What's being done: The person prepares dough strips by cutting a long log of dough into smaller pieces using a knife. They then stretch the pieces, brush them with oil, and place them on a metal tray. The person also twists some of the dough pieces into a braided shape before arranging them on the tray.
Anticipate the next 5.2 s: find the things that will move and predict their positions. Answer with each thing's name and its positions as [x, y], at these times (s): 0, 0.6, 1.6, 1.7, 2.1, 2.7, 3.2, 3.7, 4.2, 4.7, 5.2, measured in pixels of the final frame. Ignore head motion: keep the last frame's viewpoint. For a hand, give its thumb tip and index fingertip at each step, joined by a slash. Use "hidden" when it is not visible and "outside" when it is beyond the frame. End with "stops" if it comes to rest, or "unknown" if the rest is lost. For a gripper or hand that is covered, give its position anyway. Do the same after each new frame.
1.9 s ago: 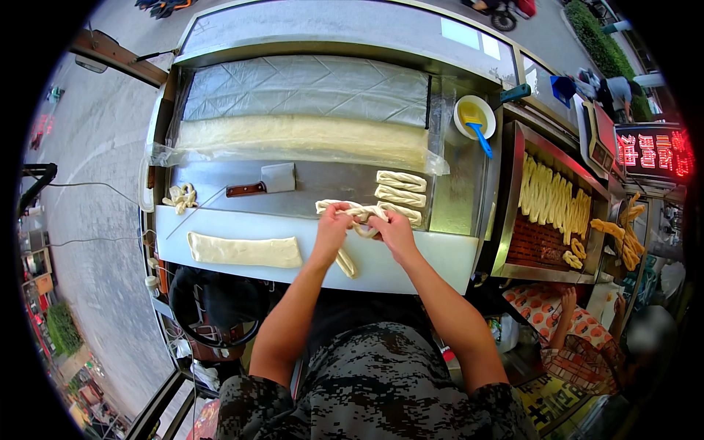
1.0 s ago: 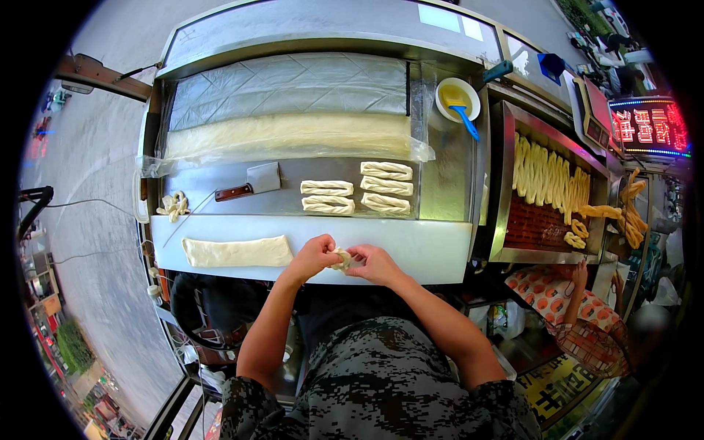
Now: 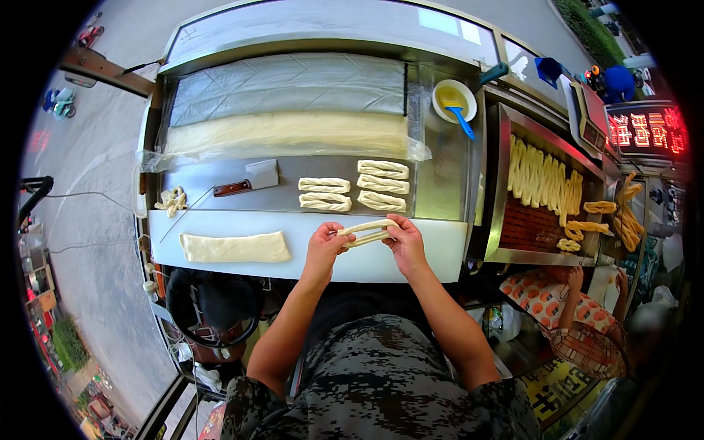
twisted dough piece: [366, 233] [380, 229] [331, 171] [323, 168] stops
long flat dough strip: [234, 247] [234, 247] [234, 247] [234, 247] [234, 247] [233, 247] [228, 250] [315, 265] [368, 254] [365, 252] [362, 252]
left hand: [347, 236]/[342, 228] [384, 252]/[380, 221] [308, 176]/[305, 167] [298, 169]/[291, 159] [260, 263]/[251, 258] [198, 235]/[191, 238] [195, 235]/[191, 230] [241, 253]/[238, 249] [299, 231]/[294, 227] [297, 232]/[292, 230] [288, 231]/[282, 228]
right hand: [389, 228]/[389, 218] [396, 220]/[377, 223] [359, 180]/[364, 167] [357, 172]/[362, 163] [338, 238]/[339, 240] [280, 229]/[292, 236] [265, 235]/[277, 235] [399, 244]/[402, 246] [314, 270]/[332, 234] [405, 272]/[435, 241] [302, 269]/[330, 233]

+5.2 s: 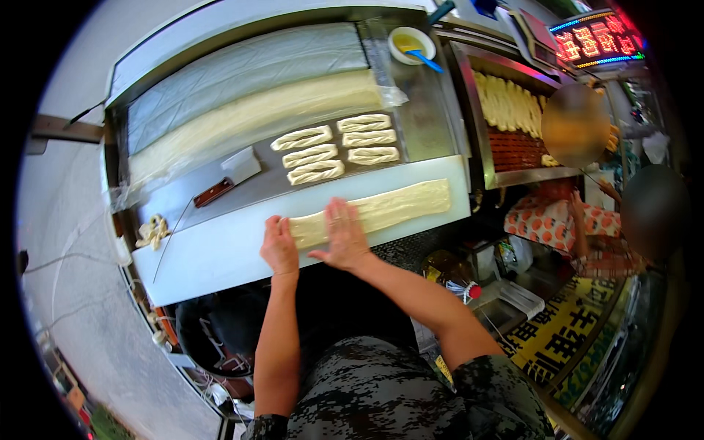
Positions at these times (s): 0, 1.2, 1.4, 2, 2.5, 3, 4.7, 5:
long flat dough strip: [370, 213] [364, 213] [363, 213] [358, 215] [352, 219] stops
cleaver with wooden handle: [232, 175] [232, 175] [232, 175] [232, 175] [231, 174] [377, 211] [444, 217] [445, 211]
left hand: [285, 218]/[278, 218] [303, 235]/[281, 208] [303, 236]/[280, 208] [296, 235]/[266, 211] [221, 200]/[214, 181] [353, 241]/[354, 219] [422, 219]/[421, 180] [420, 218]/[420, 179]
right hand: [312, 255]/[331, 205] [385, 242]/[406, 200] [399, 223]/[423, 184] [417, 215]/[439, 178] [375, 239]/[386, 193] [382, 230]/[387, 219] [442, 224]/[446, 224] [442, 220]/[446, 219]

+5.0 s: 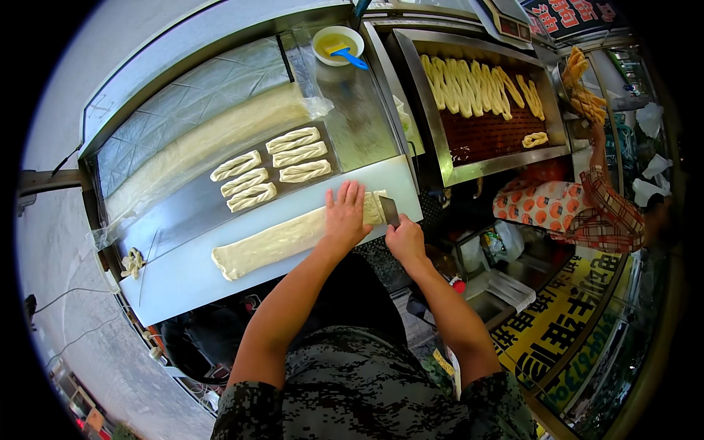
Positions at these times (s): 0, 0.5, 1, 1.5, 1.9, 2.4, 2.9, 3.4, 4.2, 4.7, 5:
cleaver with wooden handle: [392, 217] [381, 206] [386, 201] [372, 219] [378, 224] [355, 208] [331, 205] [322, 219] [313, 227] [287, 223] [296, 252]
left hand: [369, 226]/[362, 185] [369, 224]/[360, 185] [362, 229]/[351, 187] [357, 232]/[345, 189] [344, 235]/[329, 194] [330, 240]/[313, 200] [316, 249]/[296, 208] [308, 250]/[286, 212] [283, 258]/[256, 223] [252, 257]/[225, 235] [229, 259]/[215, 240]
right hand: [392, 225]/[398, 223] [384, 216]/[388, 213] [390, 211]/[393, 207] [370, 228]/[375, 225] [381, 233]/[384, 229] [362, 221]/[365, 215] [340, 216]/[342, 213] [327, 227]/[331, 222] [319, 237]/[324, 232] [296, 234]/[301, 230] [300, 261]/[305, 255]

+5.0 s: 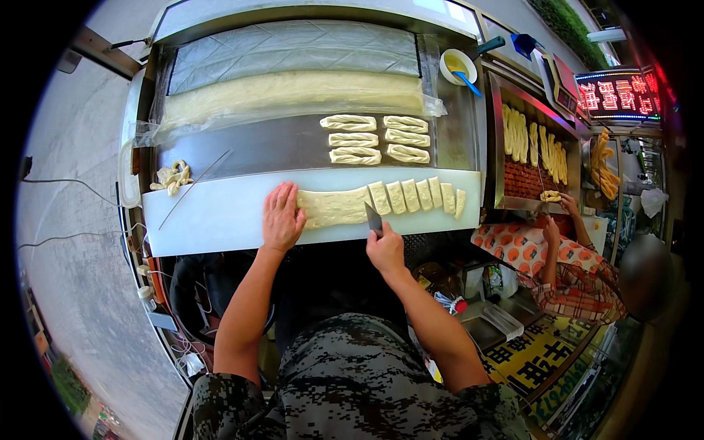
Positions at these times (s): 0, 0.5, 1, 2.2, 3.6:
cleaver with wooden handle: [375, 222] [370, 226] [347, 200] [313, 194] [285, 156]
left hand: [300, 209]/[295, 184] [300, 208]/[295, 185] [298, 207]/[295, 185] [303, 210]/[293, 187] [268, 194]/[270, 174]
right hand: [373, 232]/[377, 228] [371, 238]/[374, 235] [347, 209]/[352, 207] [309, 208]/[319, 207] [311, 192]/[317, 182]

